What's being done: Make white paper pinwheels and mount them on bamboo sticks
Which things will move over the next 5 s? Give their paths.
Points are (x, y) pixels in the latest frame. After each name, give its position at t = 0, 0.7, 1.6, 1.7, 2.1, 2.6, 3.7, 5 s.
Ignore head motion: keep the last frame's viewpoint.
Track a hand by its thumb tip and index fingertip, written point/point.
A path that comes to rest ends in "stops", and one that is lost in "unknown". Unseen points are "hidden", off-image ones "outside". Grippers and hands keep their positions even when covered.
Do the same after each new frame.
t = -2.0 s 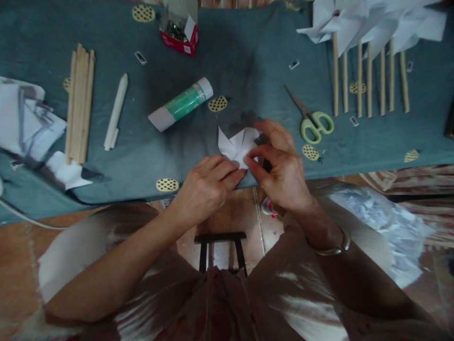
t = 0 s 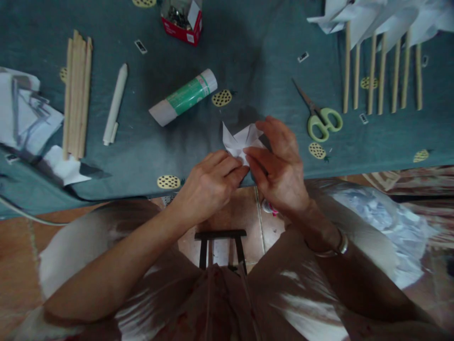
right hand: (250, 158)/(243, 158) (256, 166)/(240, 160) (248, 147)/(236, 154) (251, 145)/(244, 152) (261, 158)/(243, 155) (248, 161)/(237, 157) (267, 155)/(246, 148) (262, 153)/(262, 126)

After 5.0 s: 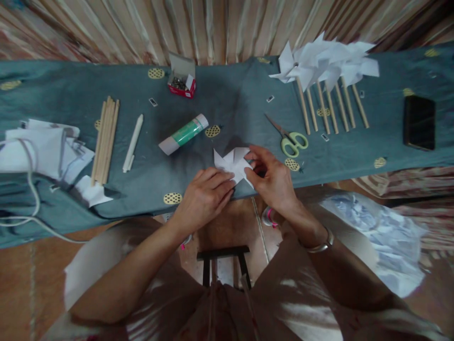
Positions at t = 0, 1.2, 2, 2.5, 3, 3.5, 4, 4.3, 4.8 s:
white paper pinwheel: (233, 169) (228, 155) (222, 148) (209, 140) (203, 138) (198, 135) (185, 129) (181, 127) (181, 127)
left hand: (233, 189)/(236, 185) (234, 156)/(227, 149) (226, 150)/(219, 141) (214, 141)/(206, 135) (207, 137)/(200, 131) (203, 136)/(196, 128) (186, 128)/(184, 123) (181, 127)/(180, 121) (180, 128)/(179, 124)
right hand: (248, 170)/(245, 150) (239, 162)/(241, 138) (227, 148)/(232, 131) (234, 131)/(237, 122) (232, 124)/(233, 123) (202, 87)/(207, 90) (188, 84)/(181, 83) (183, 90)/(177, 88) (181, 88)/(178, 92)

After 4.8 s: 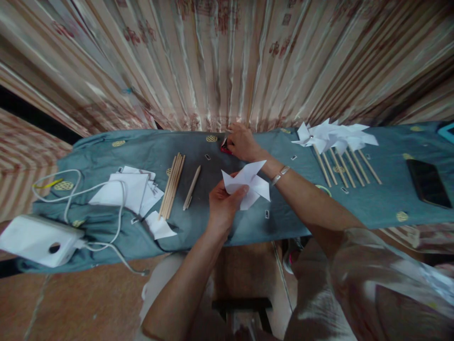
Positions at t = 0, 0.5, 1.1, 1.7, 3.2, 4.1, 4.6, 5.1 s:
white paper pinwheel: (248, 184) (249, 184) (249, 184) (247, 183) (247, 181) (261, 188) (270, 194) (274, 196)
small metal thumbtack: hidden hidden hidden (236, 142) (271, 199) (275, 204) (279, 206) (275, 199)
left hand: (251, 186)/(244, 180) (251, 186)/(244, 180) (252, 187)/(244, 181) (251, 185)/(242, 176) (253, 183)/(242, 175) (265, 191)/(256, 183) (276, 197)/(266, 187) (280, 200)/(271, 192)
right hand: (229, 146)/(226, 149) (225, 148)/(222, 148) (226, 146)/(223, 147) (237, 143)/(232, 143) (276, 200)/(272, 197) (277, 203)/(274, 207) (282, 206)/(282, 207) (279, 203)/(278, 203)

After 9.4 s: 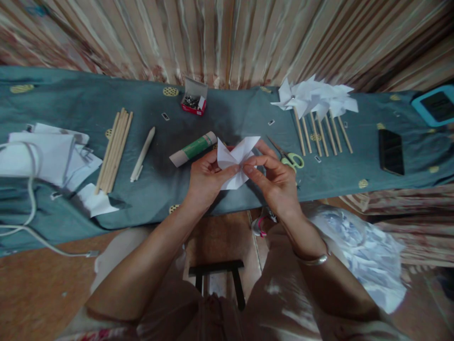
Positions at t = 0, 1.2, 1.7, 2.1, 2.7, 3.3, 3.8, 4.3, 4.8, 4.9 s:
white paper pinwheel: (238, 164) (237, 165) (237, 165) (238, 165) (237, 164) (240, 169) (240, 167) (235, 158) (229, 144) (228, 141)
left hand: (246, 167)/(236, 158) (245, 168)/(235, 157) (245, 167)/(236, 160) (245, 168)/(236, 160) (245, 166)/(234, 155) (245, 170)/(236, 162) (247, 170)/(238, 164) (238, 159)/(231, 154) (233, 147)/(227, 144) (232, 143)/(227, 141)
right hand: (244, 168)/(245, 167) (243, 167)/(245, 168) (243, 167)/(244, 168) (244, 168)/(244, 168) (241, 166)/(251, 154) (242, 171)/(239, 165) (243, 169)/(242, 163) (247, 166)/(246, 154) (251, 162)/(245, 159) (253, 160)/(248, 158)

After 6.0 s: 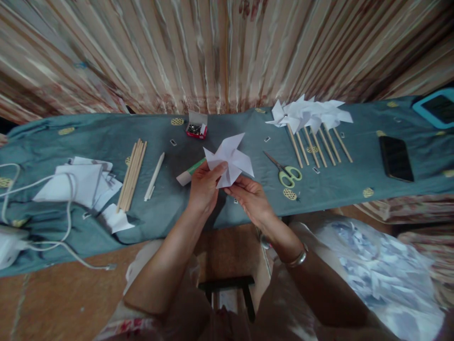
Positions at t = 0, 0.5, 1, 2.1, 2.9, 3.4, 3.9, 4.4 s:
white paper pinwheel: (228, 161) (227, 164) (227, 167) (225, 169) (226, 169) (228, 170) (231, 173) (236, 176)
left hand: (232, 164)/(226, 162) (230, 167)/(224, 163) (232, 172)/(224, 167) (229, 174)/(222, 169) (228, 173)/(222, 169) (230, 174)/(224, 169) (233, 176)/(227, 173) (237, 178)/(233, 177)
right hand: (226, 187)/(228, 181) (242, 184)/(242, 180) (253, 182)/(250, 180) (260, 187)/(256, 175) (257, 190)/(252, 193) (257, 193)/(253, 194) (254, 194)/(252, 196) (259, 190)/(258, 193)

